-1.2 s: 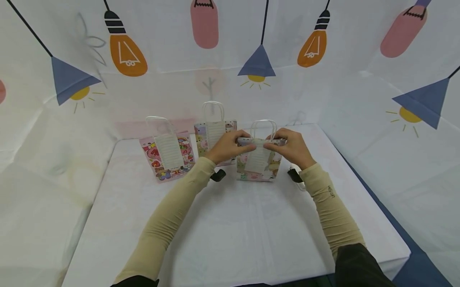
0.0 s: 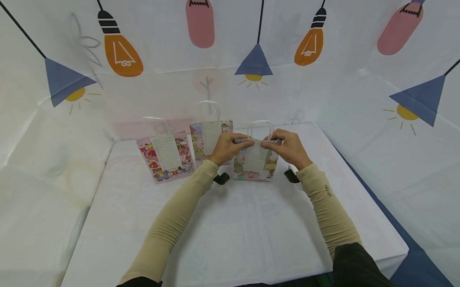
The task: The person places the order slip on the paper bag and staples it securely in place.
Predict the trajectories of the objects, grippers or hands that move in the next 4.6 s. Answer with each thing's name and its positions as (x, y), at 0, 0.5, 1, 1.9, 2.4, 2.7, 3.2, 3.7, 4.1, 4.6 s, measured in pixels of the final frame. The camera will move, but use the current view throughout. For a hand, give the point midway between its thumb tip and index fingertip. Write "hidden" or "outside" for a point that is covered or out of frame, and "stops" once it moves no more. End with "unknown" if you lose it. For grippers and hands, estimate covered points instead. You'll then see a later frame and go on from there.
white stapler: (297, 179) (297, 179) (296, 174) (297, 170) (295, 170) (295, 169) (294, 166) (292, 165) (290, 163) (289, 162)
right hand: (266, 145) (290, 143) (298, 170) (301, 172) (298, 174) (298, 172) (297, 166) (294, 164) (295, 161) (294, 160)

